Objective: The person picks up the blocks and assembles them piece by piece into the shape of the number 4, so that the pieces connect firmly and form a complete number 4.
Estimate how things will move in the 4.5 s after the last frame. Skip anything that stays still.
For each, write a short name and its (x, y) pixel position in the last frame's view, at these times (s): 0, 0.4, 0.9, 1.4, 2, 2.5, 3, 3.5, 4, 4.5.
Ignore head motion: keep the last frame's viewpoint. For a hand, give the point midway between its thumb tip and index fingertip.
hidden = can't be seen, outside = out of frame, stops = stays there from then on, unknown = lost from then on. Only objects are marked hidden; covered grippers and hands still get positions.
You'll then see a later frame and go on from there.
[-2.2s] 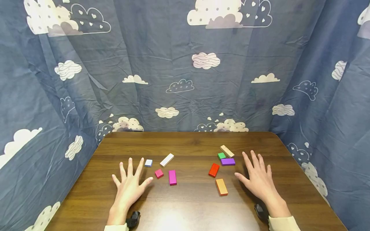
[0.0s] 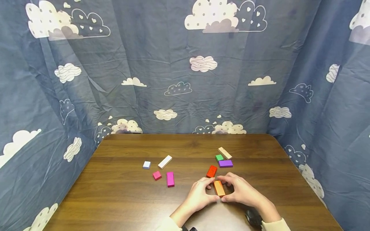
orange rectangular block: (219, 188) (219, 188) (219, 189) (218, 189) (213, 188) (198, 185) (194, 185) stops
left hand: (222, 187) (222, 188) (222, 189) (222, 188) (216, 187) (202, 185) (198, 185) stops
right hand: (223, 188) (224, 188) (224, 189) (224, 189) (218, 188) (204, 186) (200, 186) (201, 187) (202, 187) (202, 184)

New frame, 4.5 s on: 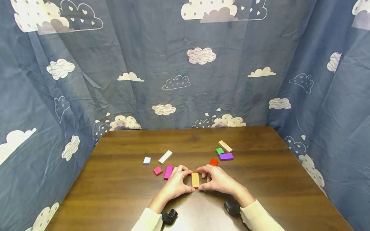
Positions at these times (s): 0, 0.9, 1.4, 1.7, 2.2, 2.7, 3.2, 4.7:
red rectangular block: (213, 163) (213, 163) (213, 163) (213, 164) (213, 164) (212, 165) (213, 165) (203, 163)
right hand: (203, 179) (216, 161) (218, 161) (217, 163) (217, 164) (217, 164) (217, 165) (208, 162)

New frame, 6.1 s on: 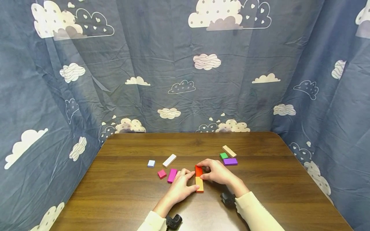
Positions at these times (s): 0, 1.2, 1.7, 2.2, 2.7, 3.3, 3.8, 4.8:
right hand: (204, 170) (203, 170) (203, 170) (203, 170) (203, 171) (207, 163) (216, 153) (224, 154)

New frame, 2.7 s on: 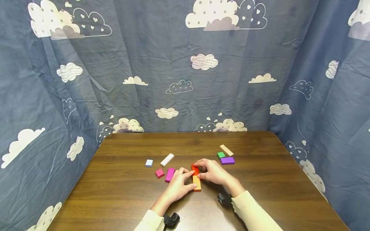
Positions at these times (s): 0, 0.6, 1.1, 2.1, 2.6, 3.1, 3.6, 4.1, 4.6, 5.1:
green square block: (221, 155) (221, 155) (221, 155) (221, 155) (220, 156) (219, 156) (219, 157) (218, 156) (216, 156) (209, 156)
right hand: (201, 170) (204, 162) (213, 152) (221, 153) (222, 155) (222, 156) (222, 156) (221, 155) (219, 155) (213, 156)

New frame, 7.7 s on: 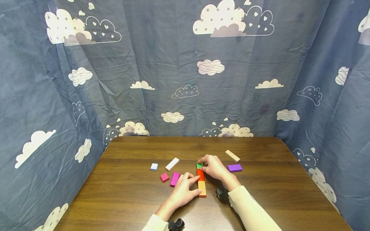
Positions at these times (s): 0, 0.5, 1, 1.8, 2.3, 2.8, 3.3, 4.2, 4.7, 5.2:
right hand: (205, 165) (204, 165) (204, 165) (209, 161) (222, 161) (231, 163) (235, 166) stops

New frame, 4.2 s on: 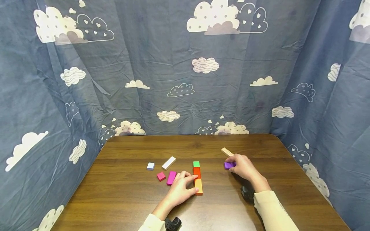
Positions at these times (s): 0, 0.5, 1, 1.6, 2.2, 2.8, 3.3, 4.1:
purple rectangular block: (231, 165) (230, 165) (229, 165) (225, 163) (218, 162) (212, 162) (208, 163) (205, 164)
right hand: (233, 166) (233, 166) (232, 165) (227, 164) (220, 162) (215, 162) (210, 163) (209, 164)

